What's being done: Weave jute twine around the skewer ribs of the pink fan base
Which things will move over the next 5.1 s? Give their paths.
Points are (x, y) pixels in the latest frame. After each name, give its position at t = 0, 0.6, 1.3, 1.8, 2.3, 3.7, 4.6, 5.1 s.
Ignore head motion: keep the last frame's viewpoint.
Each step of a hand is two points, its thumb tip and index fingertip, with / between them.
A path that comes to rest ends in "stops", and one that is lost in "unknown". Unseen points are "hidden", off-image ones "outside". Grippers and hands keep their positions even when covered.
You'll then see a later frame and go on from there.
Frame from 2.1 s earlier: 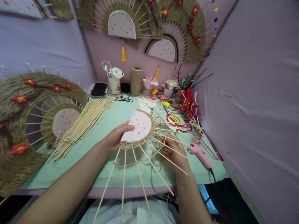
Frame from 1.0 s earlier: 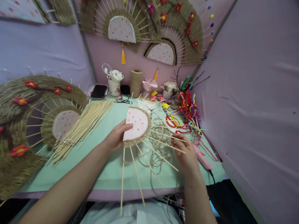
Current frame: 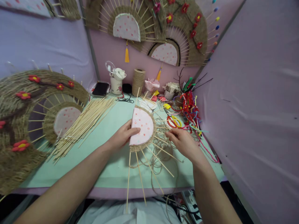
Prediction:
pink dotted fan base with skewer ribs: (144, 131) (143, 130) (141, 126) (141, 126) (140, 126) (131, 126) (127, 125) (128, 125)
pink hot glue gun: hidden hidden (196, 151) (198, 152) (202, 140) (158, 107) (149, 106) (147, 107)
loose jute twine: (160, 147) (160, 147) (145, 137) stops
left hand: (142, 129)/(142, 122) (141, 128)/(141, 122) (138, 125)/(140, 121) (138, 125)/(141, 121) (137, 126)/(142, 122) (128, 124)/(134, 123) stops
right hand: (166, 132)/(170, 141) (171, 130)/(170, 136) (192, 151)/(198, 149) (196, 153)/(198, 153) (195, 143)/(190, 140) (154, 113)/(150, 114) (145, 113)/(142, 109) (144, 113)/(141, 111)

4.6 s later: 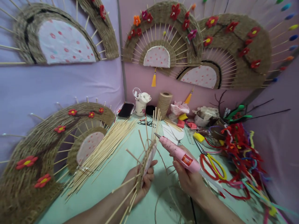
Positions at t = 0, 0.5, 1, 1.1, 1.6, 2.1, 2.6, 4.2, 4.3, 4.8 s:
pink dotted fan base with skewer ribs: (147, 163) (148, 163) (148, 162) (148, 162) (148, 163) (148, 163) (148, 163) (149, 162) (150, 162) (158, 170)
pink hot glue gun: (180, 156) (178, 157) (179, 157) (179, 157) (179, 157) (179, 156) (179, 156) outside outside outside
loose jute twine: (171, 196) (171, 196) (171, 196) (171, 196) (171, 196) (171, 196) (171, 196) (171, 196) (171, 196) (190, 215)
left hand: (148, 164)/(155, 160) (149, 165)/(156, 161) (148, 163)/(156, 162) (148, 164)/(156, 161) (148, 164)/(156, 162) (148, 164)/(155, 163) (149, 164)/(156, 163) (148, 159)/(154, 161) (148, 159)/(154, 161) (155, 158)/(156, 159)

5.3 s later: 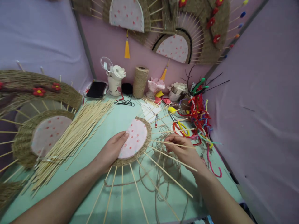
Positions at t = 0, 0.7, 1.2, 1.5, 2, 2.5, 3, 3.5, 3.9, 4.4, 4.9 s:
pink dotted fan base with skewer ribs: (136, 142) (135, 144) (134, 146) (134, 147) (134, 148) (134, 146) (135, 148) stops
loose jute twine: (166, 162) (166, 163) (165, 168) stops
left hand: (132, 132)/(133, 133) (130, 134)/(131, 132) (130, 135)/(131, 135) (130, 136)/(131, 135) (131, 137)/(132, 137) (132, 136)/(132, 136) (133, 138)/(133, 137) (134, 140)/(134, 138) (133, 141)/(134, 141) (134, 141)/(134, 143) (134, 140)/(134, 139)
right hand: (164, 142)/(164, 146) (164, 148)/(162, 150) (164, 151)/(160, 146) (163, 154)/(159, 149) (163, 157)/(160, 150) (163, 154)/(159, 150) (160, 155)/(157, 158) (158, 159)/(163, 164) (157, 161)/(162, 164) (158, 163)/(163, 164) (159, 156)/(159, 161)

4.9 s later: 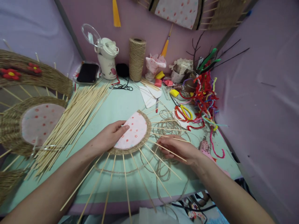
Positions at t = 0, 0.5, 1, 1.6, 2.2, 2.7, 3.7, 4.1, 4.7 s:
pink dotted fan base with skewer ribs: (134, 136) (134, 136) (134, 136) (135, 137) (134, 134) (133, 131) (130, 130) (131, 132) (132, 133)
loose jute twine: (166, 151) (166, 151) (166, 151) (166, 152) (166, 151) (166, 148) (169, 144) (169, 144) (167, 141)
left hand: (132, 126)/(133, 124) (131, 126)/(133, 126) (131, 127)/(133, 128) (132, 127)/(133, 128) (131, 125)/(132, 125) (129, 121)/(130, 121) (127, 120)/(129, 119) (129, 122)/(129, 121) (128, 122)/(129, 119)
right hand: (159, 140)/(160, 145) (159, 143)/(165, 149) (157, 144)/(164, 149) (157, 145)/(165, 149) (160, 139)/(163, 145) (178, 132)/(167, 134) (197, 133)/(196, 134) (198, 129)/(196, 132) (188, 129)/(183, 129)

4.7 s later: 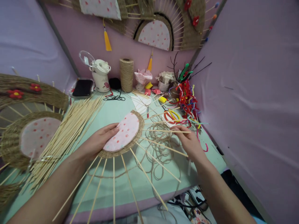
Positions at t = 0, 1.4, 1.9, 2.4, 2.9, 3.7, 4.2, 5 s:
pink hot glue gun: hidden (229, 147) (195, 125) (178, 129) (175, 129) (173, 129) (174, 130) (197, 145)
right hand: (173, 129)/(170, 130) (232, 153)/(212, 149) (200, 130)/(185, 132) (180, 134)/(182, 144) (176, 133)/(179, 144) (174, 133)/(177, 144) (176, 133)/(178, 144) (195, 151)/(198, 147)

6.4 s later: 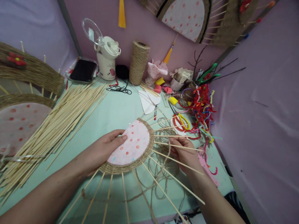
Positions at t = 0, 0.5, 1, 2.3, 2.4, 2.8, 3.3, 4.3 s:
pink dotted fan base with skewer ribs: (133, 148) (133, 148) (132, 146) (134, 145) (134, 145) (135, 146) (130, 141) (135, 148)
left hand: (130, 135)/(131, 132) (130, 135)/(131, 132) (129, 133)/(130, 131) (129, 135)/(130, 129) (129, 135)/(130, 131) (130, 136)/(131, 132) (126, 129)/(127, 127) (132, 137)/(132, 132)
right hand: (168, 138)/(169, 142) (167, 137)/(171, 145) (175, 138)/(174, 139) (168, 140)/(168, 144) (168, 141)/(169, 144) (166, 141)/(168, 147) (197, 133)/(194, 130) (169, 142)/(171, 146)

